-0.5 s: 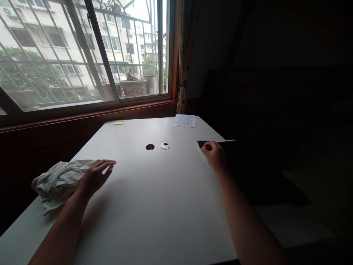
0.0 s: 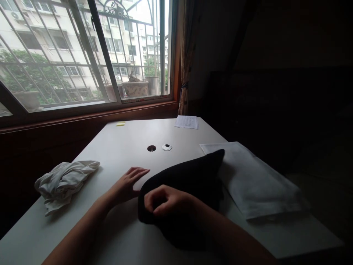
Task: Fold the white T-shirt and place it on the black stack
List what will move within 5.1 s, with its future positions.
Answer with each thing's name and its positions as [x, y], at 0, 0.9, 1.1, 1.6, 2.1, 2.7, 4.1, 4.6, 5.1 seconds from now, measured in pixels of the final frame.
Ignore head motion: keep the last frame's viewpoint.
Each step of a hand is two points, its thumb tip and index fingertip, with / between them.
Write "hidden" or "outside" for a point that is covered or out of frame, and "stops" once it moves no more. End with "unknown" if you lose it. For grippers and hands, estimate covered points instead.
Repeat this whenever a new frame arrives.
black T-shirt with pink print: [190, 191] [147, 173] [158, 166] [159, 163] [142, 176] [147, 187] [159, 176] [155, 189] [153, 191]
left hand: [142, 186]/[149, 171] [117, 165]/[113, 159] [135, 172]/[135, 158] [130, 170]/[130, 159] [88, 162]/[87, 155] [135, 181]/[138, 173] unknown
right hand: [155, 219]/[151, 212] [177, 176]/[174, 174] [190, 150]/[188, 151] [196, 148]/[196, 148] [201, 147]/[201, 147] [169, 172]/[165, 164] [211, 147]/[209, 146] [172, 172]/[170, 165] [176, 163]/[171, 163]

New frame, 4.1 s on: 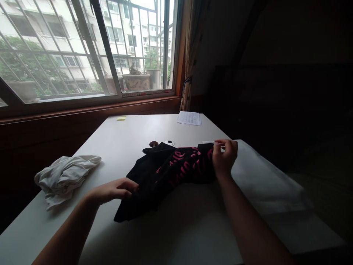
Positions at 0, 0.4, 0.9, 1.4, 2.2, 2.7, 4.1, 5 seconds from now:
black T-shirt with pink print: [164, 174] [160, 186] [161, 189] [164, 188] [142, 173] [157, 167] [185, 176] hidden
right hand: [218, 145]/[216, 143] [176, 169]/[174, 161] [181, 160]/[175, 160] [178, 167]/[170, 161] [162, 174]/[163, 155] [181, 157]/[175, 151] [205, 145]/[196, 147] [185, 155]/[176, 150]

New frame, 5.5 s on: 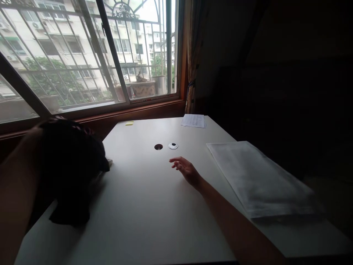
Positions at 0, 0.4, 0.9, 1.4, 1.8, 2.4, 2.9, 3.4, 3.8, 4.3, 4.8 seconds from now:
white collared shirt: [259, 180] [259, 180] [259, 180] [259, 180] [259, 180] [261, 176] [261, 178] [245, 175] [241, 181] [240, 180] [236, 182]
right hand: [176, 163]/[171, 162] [174, 168]/[169, 165] [173, 172]/[167, 171] [176, 170]/[171, 169] [200, 152]/[197, 149] [229, 161]/[232, 162] [230, 157]/[232, 159] [214, 148]/[214, 149] [197, 153]/[197, 154] [197, 152]/[198, 153] [188, 155]/[189, 156]

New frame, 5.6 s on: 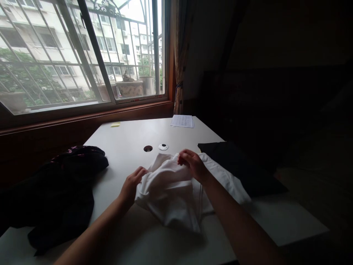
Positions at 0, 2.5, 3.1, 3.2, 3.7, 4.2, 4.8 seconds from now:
white collared shirt: [182, 188] [159, 188] [157, 193] [158, 193] [155, 196] [156, 198] [155, 202]
left hand: [145, 179]/[148, 179] [97, 158]/[101, 167] [144, 181]/[145, 182] [143, 182]/[143, 185] [144, 181]/[142, 183] [137, 179]/[139, 181] [137, 198]/[136, 199]
right hand: [181, 155]/[180, 159] [222, 145]/[220, 145] [171, 172]/[169, 169] [174, 172]/[172, 171] [176, 172]/[175, 174] [175, 181]/[177, 183] [171, 180]/[170, 183]

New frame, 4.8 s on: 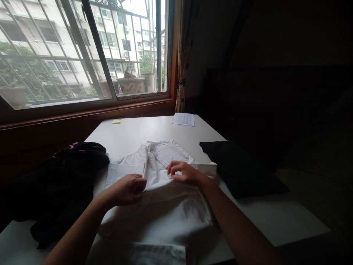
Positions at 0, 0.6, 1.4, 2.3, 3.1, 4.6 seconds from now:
white collared shirt: [157, 199] [157, 201] [160, 198] [159, 201] [154, 155] hidden
left hand: [138, 194]/[138, 196] [145, 187]/[140, 189] [151, 166]/[149, 160] [146, 126]/[141, 133] [122, 101]/[117, 102] unknown
right hand: [173, 178]/[171, 180] [168, 185]/[168, 185] [170, 186]/[168, 186] [166, 174]/[167, 169] [198, 143]/[191, 140] [174, 173]/[170, 172]

